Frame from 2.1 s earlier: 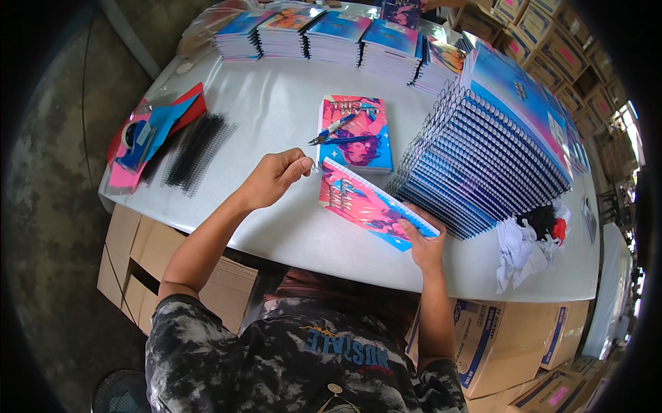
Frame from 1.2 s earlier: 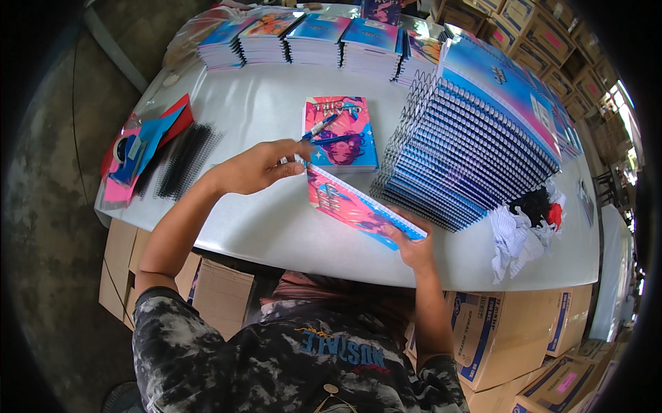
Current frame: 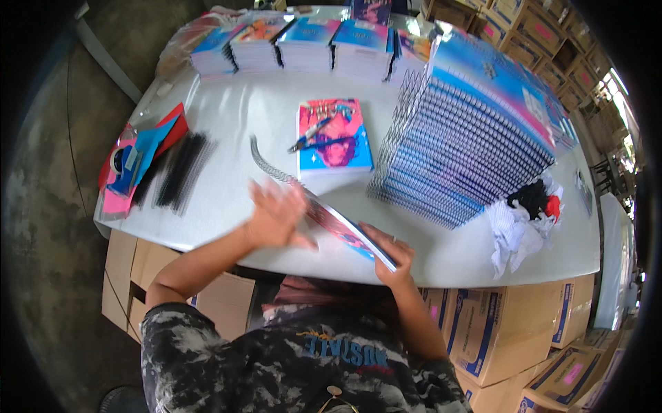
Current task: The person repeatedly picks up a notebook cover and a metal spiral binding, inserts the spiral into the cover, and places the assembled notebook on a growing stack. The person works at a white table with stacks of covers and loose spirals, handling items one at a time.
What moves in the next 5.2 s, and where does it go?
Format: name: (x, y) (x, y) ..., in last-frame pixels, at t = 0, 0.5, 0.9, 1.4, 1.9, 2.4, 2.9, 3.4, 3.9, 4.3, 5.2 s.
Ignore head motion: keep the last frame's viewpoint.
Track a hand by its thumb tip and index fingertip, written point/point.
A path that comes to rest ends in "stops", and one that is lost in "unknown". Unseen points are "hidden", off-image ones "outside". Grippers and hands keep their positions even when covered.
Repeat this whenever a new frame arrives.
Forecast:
pink and blue notebook: (342, 226) (335, 231) (333, 230) (334, 227) (317, 224) (307, 204) (316, 209) (304, 250) (403, 144) (498, 86) (494, 86)
black spiral coil: (273, 170) (277, 184) (262, 183) (283, 183) (269, 186) (282, 191) (325, 184) (342, 214) (443, 212) (484, 97) (487, 101)
left hand: (313, 246)/(297, 188) (311, 265)/(303, 206) (318, 254)/(294, 193) (330, 260)/(327, 204) (330, 245)/(289, 162) (335, 282)/(334, 234) (304, 259)/(297, 210) (301, 210)/(310, 197) (295, 122)/(239, 58) (463, 42)/(432, 29) (383, 77)/(369, 71)
right hand: (374, 243)/(367, 226) (359, 246)/(357, 230) (359, 248)/(356, 231) (356, 241)/(352, 223) (339, 245)/(330, 224) (332, 237)/(327, 214) (286, 280)/(296, 198) (315, 217)/(319, 204) (505, 177)/(517, 153) (550, 131)/(559, 131) (551, 184)/(562, 179)

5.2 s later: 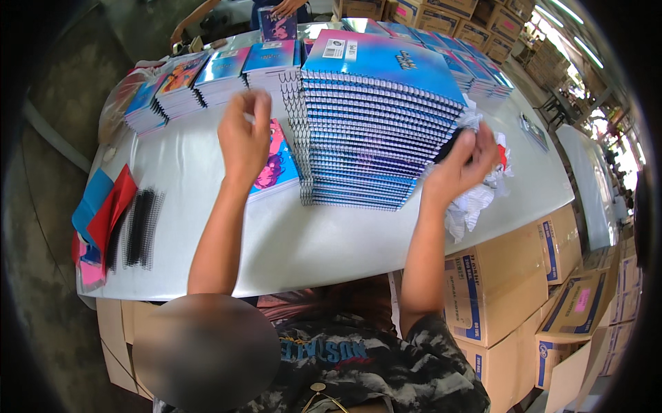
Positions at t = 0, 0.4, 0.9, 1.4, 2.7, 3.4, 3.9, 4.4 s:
pink and blue notebook: (273, 160) (259, 158) (239, 124) (279, 212) (297, 217) (294, 220) (281, 218) (276, 220)
black spiral coil: hidden hidden hidden hidden (219, 206) (201, 245) (211, 210) (208, 197)
left hand: (270, 96)/(261, 94) (260, 185)/(261, 176) (212, 129)/(209, 121) (274, 255)/(259, 229) (212, 209)/(216, 213) (221, 190)/(220, 219) (211, 188)/(210, 214) (215, 197)/(212, 187)
right hand: (466, 132)/(480, 123) (336, 221)/(341, 208) (294, 242)/(290, 224) (307, 223)/(304, 215) (324, 219)/(319, 206) (323, 226)/(317, 214) (313, 226)/(306, 210) (309, 230)/(300, 215)

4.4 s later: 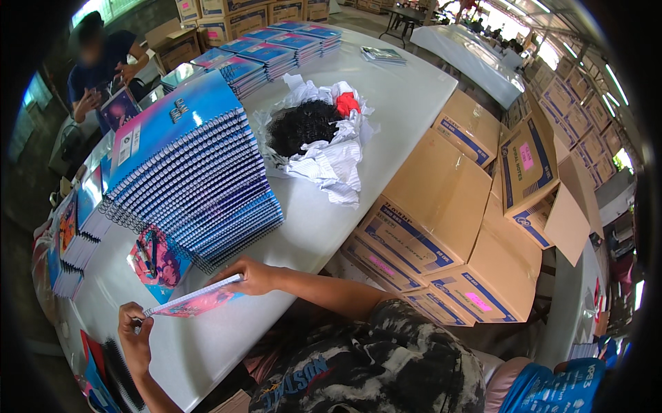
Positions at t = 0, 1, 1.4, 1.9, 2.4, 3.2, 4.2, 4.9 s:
pink and blue notebook: (199, 299) (210, 307) (213, 307) (215, 324) (207, 320) (213, 330) (228, 367) (280, 329)
black spiral coil: (140, 318) (156, 327) (159, 322) (137, 346) (151, 325) (148, 339) (169, 366) (231, 323)
left hand: (144, 315)/(136, 309) (162, 336)/(150, 319) (187, 319)/(132, 297) (198, 355)/(141, 348) (251, 358)/(212, 326) (234, 337)/(185, 314) (246, 364)/(226, 349) (298, 282)/(298, 283)
right hand: (225, 291)/(210, 285) (235, 298)/(220, 292) (239, 297)/(219, 293) (238, 318)/(221, 312) (232, 314)/(215, 305) (225, 329)/(201, 320) (237, 372)/(223, 362) (301, 308)/(292, 313)

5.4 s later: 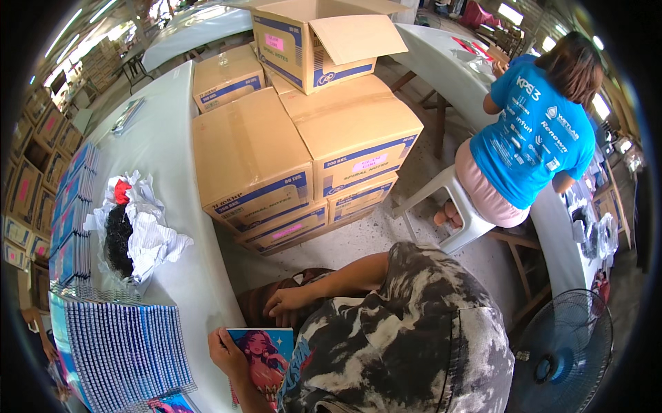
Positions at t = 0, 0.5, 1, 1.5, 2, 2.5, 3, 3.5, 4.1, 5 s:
pink and blue notebook: (261, 363) (263, 363) (266, 362) (267, 362) (267, 369) outside (229, 385) (230, 391) (104, 399) (66, 348)
black spiral coil: (230, 361) (231, 367) (232, 374) (234, 380) (235, 381) (216, 368) (197, 351) (200, 360) (131, 377) (80, 354)
left hand: (221, 331)/(227, 333) (225, 330)/(228, 332) (227, 330)/(230, 332) (229, 328)/(229, 326) (227, 332)/(225, 329) outside (203, 405)/(197, 399) (210, 412)/(206, 412) outside (74, 398)/(81, 400)
right hand: (272, 316)/(268, 319) (276, 312)/(268, 315) (274, 313)/(267, 317) (273, 305)/(266, 307) (260, 179)/(245, 179) outside/(191, 410) (196, 399)/(194, 394) (212, 406)/(201, 404) (68, 341)/(53, 332) (54, 296)/(54, 290)

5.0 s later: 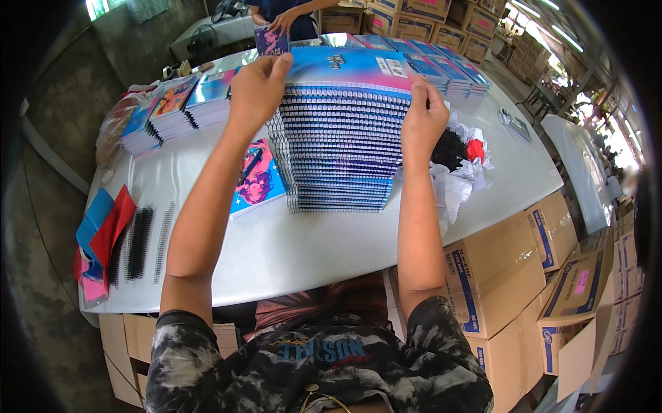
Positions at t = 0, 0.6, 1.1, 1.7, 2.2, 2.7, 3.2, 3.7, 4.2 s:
pink and blue notebook: (257, 178) (257, 178) (211, 154) (283, 238) (285, 235) (290, 229) (287, 228) (286, 232) (279, 243)
black spiral coil: (163, 242) (163, 242) (163, 242) (163, 242) (159, 234) (180, 207) (203, 213) (200, 214) (190, 220)
left hand: (288, 58)/(279, 64) (258, 192)/(249, 170) (184, 172)/(177, 161) (248, 246)/(248, 228) (165, 232)/(157, 231) (189, 222)/(195, 214) (220, 208)/(225, 232) (229, 221)/(226, 207) (260, 272)/(235, 230)
right hand: (419, 81)/(416, 76) (407, 163)/(413, 155) (295, 249)/(293, 226) (307, 242)/(300, 231) (311, 236)/(304, 224) (316, 231)/(310, 218) (313, 231)/(305, 219) (311, 237)/(302, 226) (305, 249)/(292, 237)

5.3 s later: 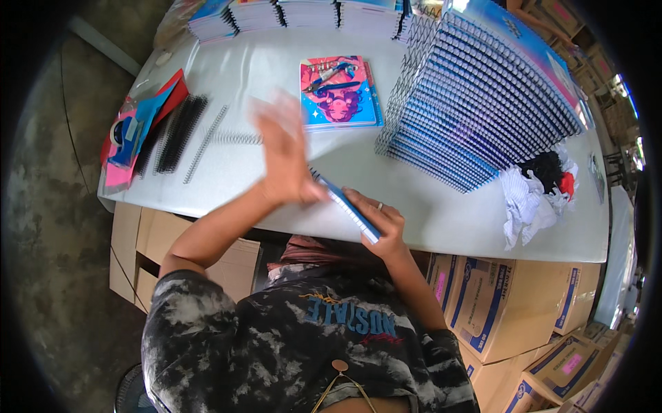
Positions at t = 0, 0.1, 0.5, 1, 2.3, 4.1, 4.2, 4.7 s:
pink and blue notebook: (341, 204) (342, 193) (338, 198) (332, 173) (312, 208) (521, 42) stops
black spiral coil: (253, 140) (298, 152) (285, 148) (307, 143) (338, 173) (513, 54) stops
pink and blue notebook: (337, 92) (337, 92) (337, 92) (337, 92) (337, 92) (330, 79) (332, 83) (332, 101)
left hand: (329, 201)/(296, 116) (329, 251)/(336, 192) (339, 230)/(328, 170) (337, 266)/(359, 211) (289, 172)/(294, 159) (322, 101)/(324, 92) (324, 108)/(329, 100) (323, 131)/(330, 117)
right hand: (354, 213)/(351, 192) (361, 210)/(359, 190) (354, 212)/(352, 186) (352, 203)/(352, 173) (313, 180)/(322, 166) (364, 176)/(370, 150) (355, 172)/(357, 144) (363, 194)/(362, 178)

